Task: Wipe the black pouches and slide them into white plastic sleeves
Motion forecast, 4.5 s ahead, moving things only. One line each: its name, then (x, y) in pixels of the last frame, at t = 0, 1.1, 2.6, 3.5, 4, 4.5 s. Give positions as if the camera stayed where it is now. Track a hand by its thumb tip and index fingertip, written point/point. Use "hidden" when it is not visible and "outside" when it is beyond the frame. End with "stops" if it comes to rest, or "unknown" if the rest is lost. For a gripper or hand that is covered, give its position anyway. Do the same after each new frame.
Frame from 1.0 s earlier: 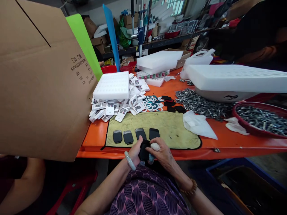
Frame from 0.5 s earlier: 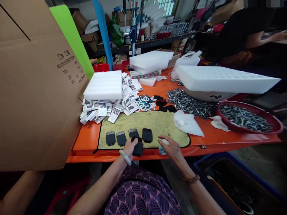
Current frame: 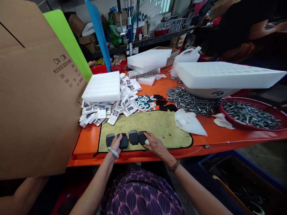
black pouch: (123, 142) (155, 137) (150, 138) stops
blue and white cloth: (147, 143) (176, 125) (159, 118) stops
white plastic sleeve: hidden hidden (154, 127) (124, 161) (113, 167) (100, 168)
left hand: (124, 133)/(124, 136) (155, 142)/(156, 133) (149, 145)/(149, 138) (117, 150)/(116, 153) (109, 157)/(111, 161) (98, 159)/(99, 163)
right hand: (145, 145)/(143, 133) (177, 120)/(177, 119) (160, 129)/(159, 131) (121, 148)/(124, 153) (114, 154)/(121, 157) (101, 159)/(107, 159)

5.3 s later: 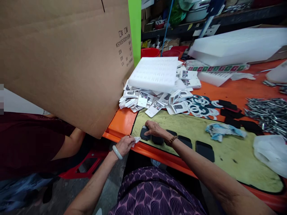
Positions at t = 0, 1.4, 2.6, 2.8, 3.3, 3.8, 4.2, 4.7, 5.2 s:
black pouch: (145, 133) (150, 139) hidden hidden hidden hidden hidden hidden hidden
white plastic sleeve: (136, 140) (147, 154) (161, 153) (155, 147) (143, 136) (139, 127) stops
white plastic sleeve: hidden hidden hidden hidden hidden hidden hidden (213, 142) (170, 155)
left hand: (134, 142)/(136, 145) (151, 149)/(147, 149) (162, 152)/(157, 153) (155, 142)/(150, 144) (147, 135)/(143, 133) (140, 126)/(137, 121) (147, 128)/(144, 121) (194, 154)/(182, 144) (168, 139)/(163, 141)
right hand: (145, 134)/(146, 126) (145, 143)/(144, 138) (173, 150)/(175, 151) (163, 148)/(165, 145) (156, 136)/(157, 135) outside/(276, 155) (279, 157)/(274, 158) (221, 147)/(218, 148) (170, 141)/(170, 132)

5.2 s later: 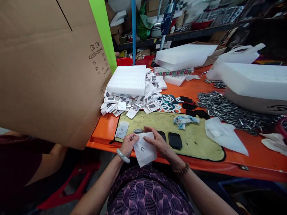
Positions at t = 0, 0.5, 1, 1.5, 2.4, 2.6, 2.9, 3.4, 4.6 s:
black pouch: (138, 131) (138, 131) (138, 131) (138, 131) (137, 138) (138, 133) (136, 137) (136, 138) (136, 147)
white plastic sleeve: (145, 149) (140, 149) (139, 158) (128, 151) (129, 149) (129, 149) (133, 149) (137, 151) (136, 143)
white plastic sleeve: hidden hidden (149, 161) (154, 154) (152, 140) (151, 138) (148, 144) (158, 150) (146, 152)
left hand: (141, 136)/(139, 138) (134, 137)/(133, 141) (136, 140)/(133, 146) (130, 148)/(128, 150) (128, 148)/(130, 149) (128, 148)/(130, 150) (133, 147)/(132, 149) (136, 144)/(133, 145) (134, 138)/(131, 137)
right hand: (144, 137)/(144, 129) (140, 138)/(142, 140) (140, 143)/(144, 149) (149, 148)/(148, 141) (139, 138)/(138, 132) (138, 132)/(139, 129) (138, 135)/(139, 131) (143, 141)/(145, 137) (137, 138)/(138, 139)

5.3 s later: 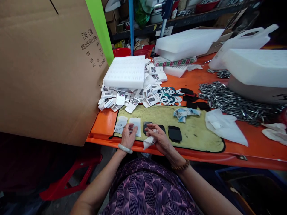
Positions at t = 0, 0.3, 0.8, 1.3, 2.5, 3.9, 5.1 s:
black pouch: (148, 127) (148, 127) (148, 127) (148, 127) (148, 131) (148, 134) hidden
white plastic sleeve: (149, 142) (144, 137) (144, 148) (146, 151) (140, 143) (152, 145) (149, 127)
left hand: (137, 128)/(135, 126) (147, 139)/(143, 137) (141, 136)/(142, 141) (143, 137)/(138, 141) (138, 145)/(139, 146) (147, 140)/(144, 141) (137, 130)/(136, 129)
right hand: (147, 129)/(148, 126) (147, 129)/(147, 127) (145, 138)/(146, 140) (148, 139)/(151, 148) (150, 132)/(150, 125) (154, 137)/(157, 136) (150, 122)/(149, 120)

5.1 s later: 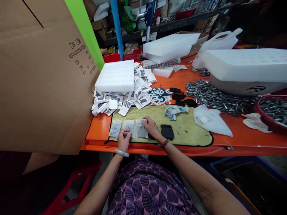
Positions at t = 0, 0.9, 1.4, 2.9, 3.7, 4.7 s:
white plastic sleeve: hidden hidden (213, 119) (214, 116) (147, 149) (146, 151)
left hand: (131, 132)/(130, 131) (138, 136)/(136, 136) (141, 136)/(140, 136) (147, 140)/(145, 139) (143, 141)/(139, 136) (145, 141)/(141, 145)
right hand: (143, 123)/(142, 121) (204, 120)/(204, 122) (210, 117)/(213, 120) (212, 117)/(210, 118) (145, 136)/(144, 129) (148, 141)/(150, 148)

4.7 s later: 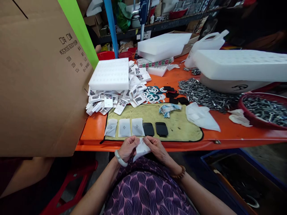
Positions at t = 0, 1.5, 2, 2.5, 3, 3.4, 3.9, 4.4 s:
black pouch: (148, 129) (145, 136) (143, 135) (147, 138) hidden hidden hidden hidden
white plastic sleeve: (141, 149) (142, 146) (148, 152) (150, 152) (147, 145) (151, 127) stops
left hand: (140, 139)/(137, 144) (140, 146)/(141, 148) (142, 142)/(140, 144) (145, 146)/(142, 148) (144, 141)/(142, 143) (137, 139)/(136, 136) (135, 139)/(134, 136) (137, 141)/(135, 138)
right hand: (143, 139)/(145, 146) (145, 136)/(143, 131) (153, 142)/(154, 135) (155, 140)/(158, 142) (148, 145)/(149, 137) (152, 123)/(152, 121) (183, 113)/(181, 113) (200, 116)/(198, 117)

